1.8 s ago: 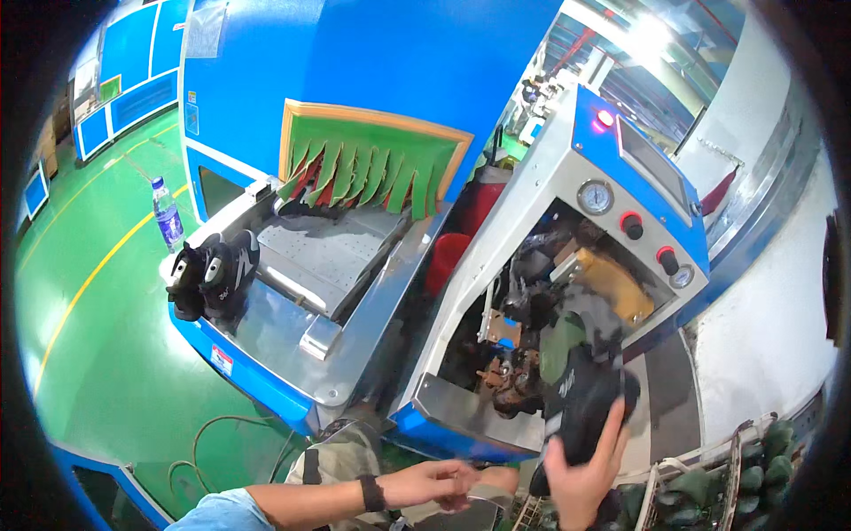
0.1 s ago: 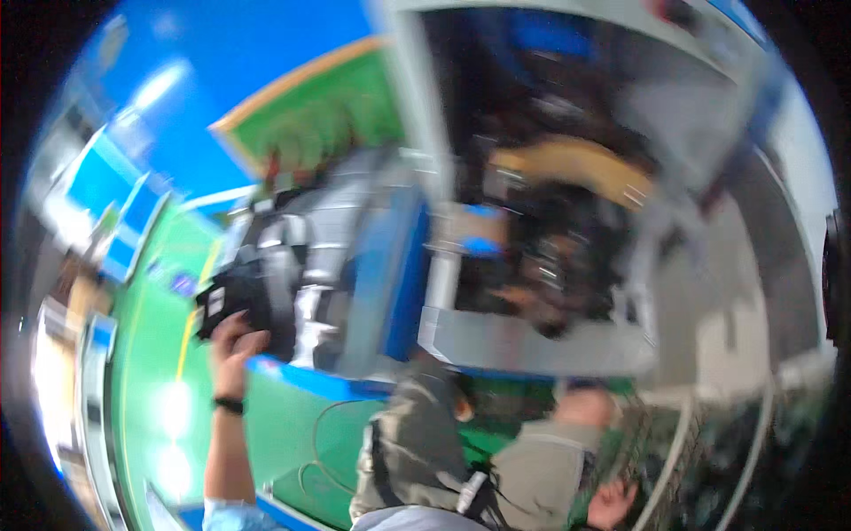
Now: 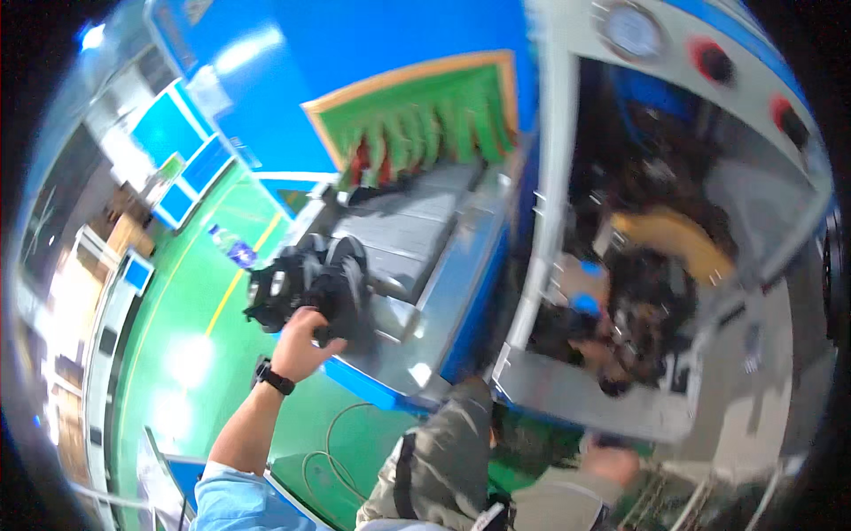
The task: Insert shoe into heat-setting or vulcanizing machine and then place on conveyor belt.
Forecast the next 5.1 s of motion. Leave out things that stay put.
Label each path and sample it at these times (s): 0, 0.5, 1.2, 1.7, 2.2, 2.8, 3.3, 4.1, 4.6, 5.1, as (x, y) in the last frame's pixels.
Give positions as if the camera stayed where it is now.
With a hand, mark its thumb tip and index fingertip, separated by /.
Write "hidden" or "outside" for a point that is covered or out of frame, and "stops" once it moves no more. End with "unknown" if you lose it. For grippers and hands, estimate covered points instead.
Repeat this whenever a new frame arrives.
black and white sneaker: (375, 194) (375, 194) (354, 245) (541, 500) (622, 489) (702, 362) (691, 342) (539, 518) (495, 498) outside
green shoe last: hidden hidden (379, 171) (512, 483) (613, 441) hidden hidden (654, 364) (627, 467) hidden
left hand: (339, 345)/(323, 330) (347, 211)/(331, 203) (289, 309)/(329, 288) (497, 529)/(523, 472) outside (584, 400)/(583, 422) (588, 394)/(592, 414) (536, 502)/(545, 503) (460, 461)/(478, 460) (424, 521)/(444, 495)
right hand: outside (627, 510)/(621, 519) (548, 472)/(550, 462) (550, 517)/(551, 503) (633, 502)/(673, 455) (675, 323)/(701, 242) (674, 287)/(713, 222) (635, 514)/(661, 455) (625, 527)/(637, 475) outside

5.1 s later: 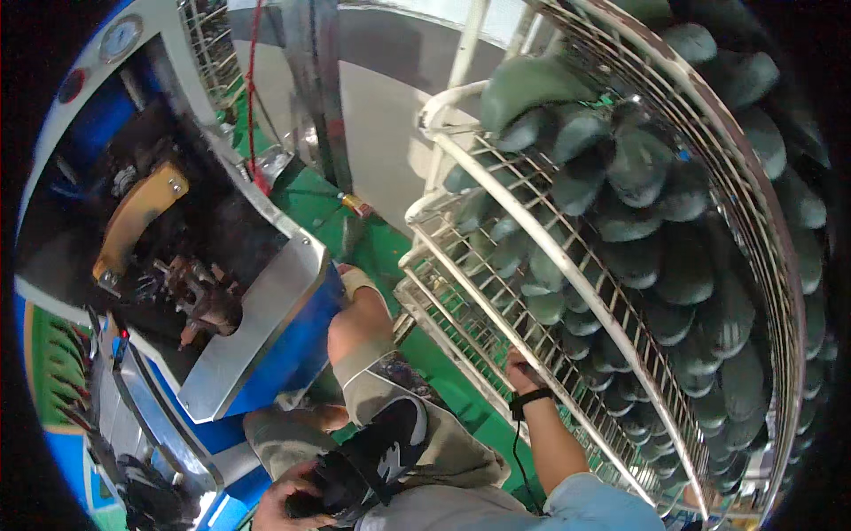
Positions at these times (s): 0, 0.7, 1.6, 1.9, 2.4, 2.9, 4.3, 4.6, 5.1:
black and white sneaker: (153, 494) (158, 475) hidden hidden hidden hidden hidden hidden hidden
black and white sneaker: (370, 458) (144, 506) hidden hidden hidden hidden hidden hidden hidden
black and white sneaker: hidden (94, 362) (94, 362) (94, 362) (108, 356) (104, 413) (199, 299) (175, 241) (191, 256)
left hand: (331, 526)/(310, 498) (180, 504)/(176, 511) unknown
right hand: (539, 348)/(527, 344) (454, 292)/(451, 310) (321, 336)/(326, 347) (354, 337)/(349, 332) (408, 341)/(409, 333) (356, 364)/(353, 357) (173, 317)/(157, 189) (129, 256)/(130, 179) (140, 253)/(126, 177)

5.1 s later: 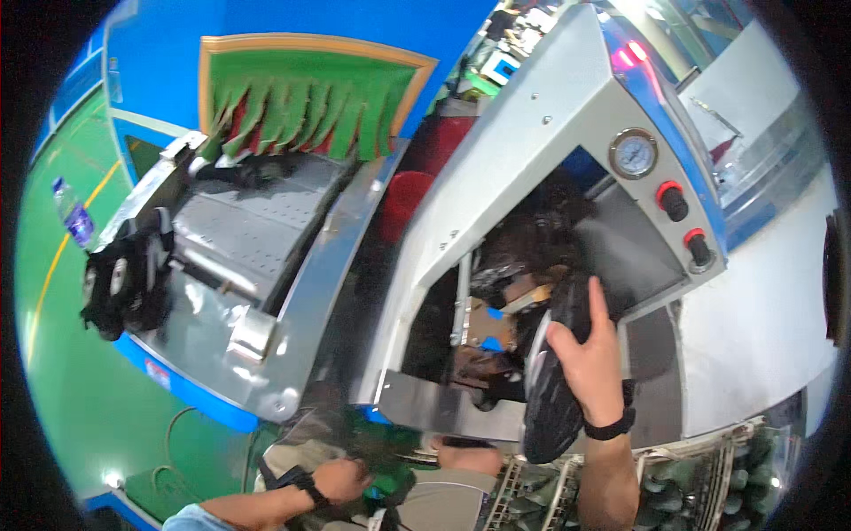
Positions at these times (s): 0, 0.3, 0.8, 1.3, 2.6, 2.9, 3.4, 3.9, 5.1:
black and white sneaker: (556, 372) (568, 358) outside (384, 513) (196, 293) (191, 299) stops
black and white sneaker: (242, 173) (242, 173) (242, 173) (242, 173) (242, 173) (242, 173) (248, 176) (337, 390) (591, 400)
green shoe last: hidden hidden (556, 399) (538, 427) hidden hidden hidden hidden hidden
green shoe last: hidden hidden hidden hidden hidden hidden hidden (335, 299) (567, 359)
left hand: (371, 478)/(361, 477) (391, 480)/(381, 476) (440, 496)/(445, 508) (346, 494)/(361, 482) (176, 362)/(158, 339) (179, 184)/(172, 183) (226, 187)/(207, 197) (268, 473)/(303, 430) (460, 448)/(456, 460)
right hand: (555, 328)/(596, 280) (560, 346)/(613, 295) outside/(493, 529) (534, 495)/(544, 440) (497, 516)/(490, 515) (492, 502)/(486, 502) (491, 494)/(488, 491) (426, 505)/(440, 468) (599, 387)/(631, 327)

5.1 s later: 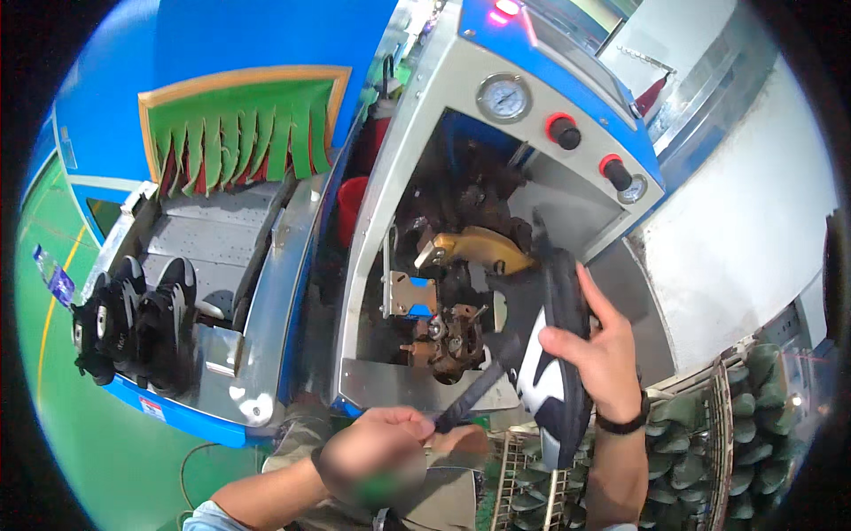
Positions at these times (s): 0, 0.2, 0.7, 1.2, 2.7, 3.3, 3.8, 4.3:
black and white sneaker: (166, 325) (166, 325) (166, 325) (166, 325) (166, 325) (175, 340) (183, 352) hidden
black and white sneaker: (545, 352) (523, 333) (524, 321) (542, 400) outside (321, 451) (106, 372) hidden
green shoe last: (499, 312) (500, 312) (502, 311) (505, 311) outside hidden hidden hidden
left hand: (424, 421)/(424, 434) (426, 386)/(427, 399) (435, 429)/(439, 442) (453, 457)/(465, 459) outside (187, 488)/(175, 462) (167, 395)/(150, 388) unknown
right hand: (543, 335)/(568, 271) (501, 310)/(522, 248) (501, 284)/(534, 228) (538, 419)/(600, 377) outside outside (516, 447)/(504, 456) (458, 420)/(454, 434)

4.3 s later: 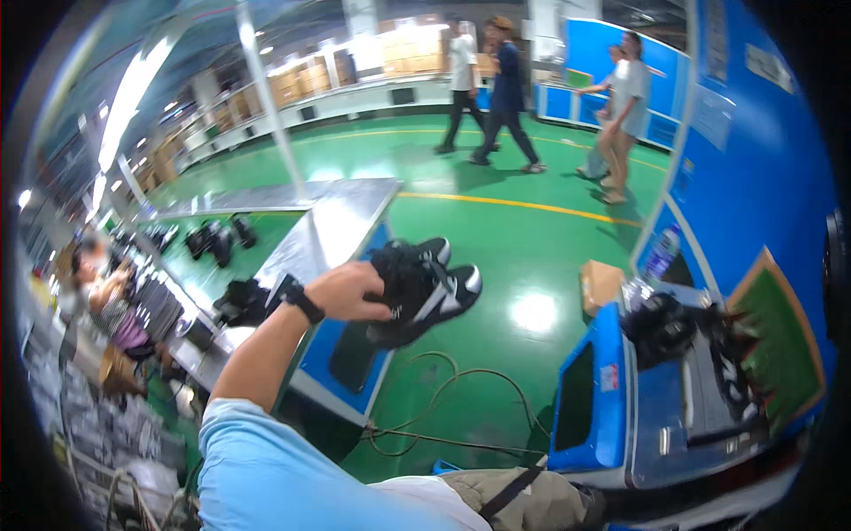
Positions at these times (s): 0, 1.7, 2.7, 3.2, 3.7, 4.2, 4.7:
black and white sneaker: hidden (745, 406) (685, 420) stops
black and white sneaker: (731, 372) (731, 372) (731, 372) (731, 372) (726, 368) (751, 348) outside
left hand: (387, 316)/(375, 301) (748, 410)/(749, 390) (672, 434)/(647, 433) (714, 346)/(709, 342) (711, 348)/(719, 339) (731, 337)/(725, 327) (574, 512)/(579, 517)

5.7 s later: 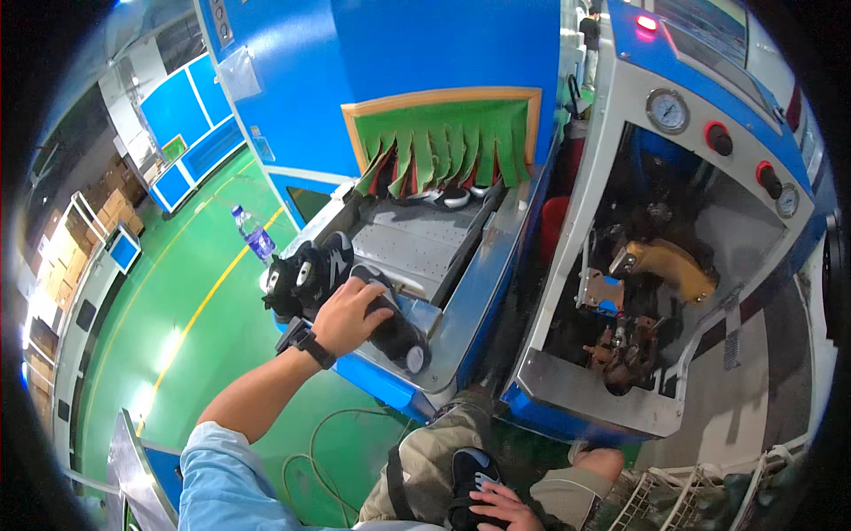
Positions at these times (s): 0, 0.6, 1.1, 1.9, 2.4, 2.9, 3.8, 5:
black and white sneaker: (392, 325) (381, 338) (382, 338) (379, 336) (371, 308) stops
black and white sneaker: (476, 489) (484, 494) (482, 519) (466, 505) (503, 482) (501, 486) (496, 494) (508, 520)
black and white sneaker: (436, 199) (436, 199) (436, 199) (436, 199) (436, 199) (425, 175) (431, 338) (452, 485)
left hand: (391, 308)/(373, 295) (368, 298)/(374, 308) (371, 307)/(369, 309) (361, 301)/(362, 302) (377, 236)/(375, 232) (401, 202)/(405, 175) (426, 341)/(435, 318) (435, 420)/(429, 414)
right hand: (484, 526)/(478, 508) (494, 516)/(492, 503) (502, 478)/(511, 479) (491, 483)/(494, 483) (535, 491)/(533, 500) (527, 482)/(526, 494) (526, 496)/(528, 498) (545, 494)/(542, 502)

